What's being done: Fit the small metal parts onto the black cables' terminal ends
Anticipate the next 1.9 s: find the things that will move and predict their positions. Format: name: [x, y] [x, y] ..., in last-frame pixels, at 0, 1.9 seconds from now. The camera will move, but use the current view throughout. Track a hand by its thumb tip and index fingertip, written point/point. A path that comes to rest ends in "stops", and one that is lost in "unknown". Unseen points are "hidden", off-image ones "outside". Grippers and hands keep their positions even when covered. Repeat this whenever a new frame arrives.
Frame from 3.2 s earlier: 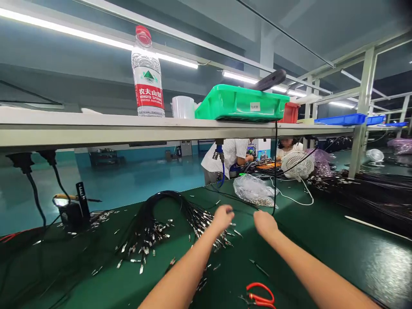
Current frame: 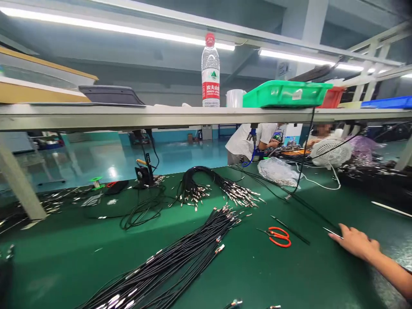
yellow-handled awl: [337, 235] [282, 257]
right hand: [330, 231]/[337, 230] [275, 234]/[278, 233]

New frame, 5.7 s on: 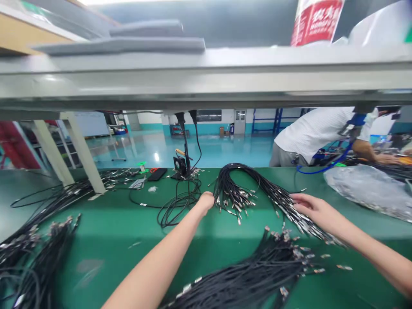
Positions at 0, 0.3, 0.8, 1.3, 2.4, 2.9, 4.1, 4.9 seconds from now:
right hand: [295, 205]/[289, 198] outside unknown

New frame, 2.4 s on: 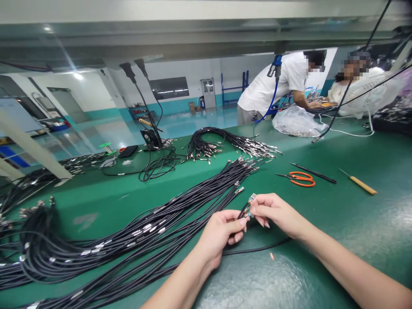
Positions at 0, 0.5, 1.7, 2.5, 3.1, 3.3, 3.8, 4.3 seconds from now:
small bunch of black cables: [241, 215] [239, 213] [236, 208] [240, 211] [243, 211] [244, 213] [245, 213] [241, 210]
left hand: [248, 221]/[248, 227] [246, 218]/[246, 227] [242, 212]/[243, 219] [245, 215]/[245, 223] [248, 218]/[247, 225] [249, 220]/[248, 224] [249, 220]/[247, 225] [246, 216]/[245, 223]
right hand: [251, 210]/[257, 218] [249, 208]/[256, 217] [249, 206]/[250, 211] [250, 202]/[249, 211] [255, 197]/[254, 200] [255, 195]/[259, 204] [256, 195]/[260, 205] [252, 198]/[253, 208]

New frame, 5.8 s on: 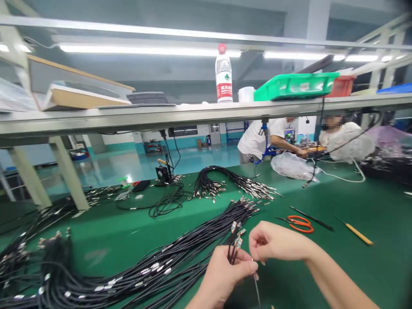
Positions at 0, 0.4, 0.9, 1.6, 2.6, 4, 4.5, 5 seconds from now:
small bunch of black cables: [232, 251] [233, 247] [235, 245] [233, 246] [231, 244] [231, 244] stops
single black cable with metal terminal: [255, 276] [248, 267] [246, 263] [243, 261] [242, 260] [239, 261] [237, 258] [237, 258]
left hand: [259, 267]/[252, 264] [253, 255]/[250, 262] [252, 253]/[248, 257] [249, 253]/[249, 261] [248, 250]/[246, 256] [246, 253]/[244, 255] [243, 247]/[242, 251] [243, 246]/[242, 252]
right hand: [260, 259]/[258, 263] [252, 246]/[258, 257] [249, 242]/[251, 248] [245, 234]/[255, 248] [245, 234]/[254, 250] [241, 235]/[256, 248] [242, 241]/[246, 246] [242, 243]/[245, 245]

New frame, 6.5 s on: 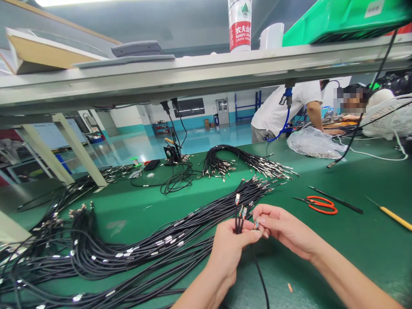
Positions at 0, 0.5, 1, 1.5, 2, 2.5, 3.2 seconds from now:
right hand: [258, 221]/[256, 223] [255, 219]/[257, 224] [258, 212]/[270, 227] stops

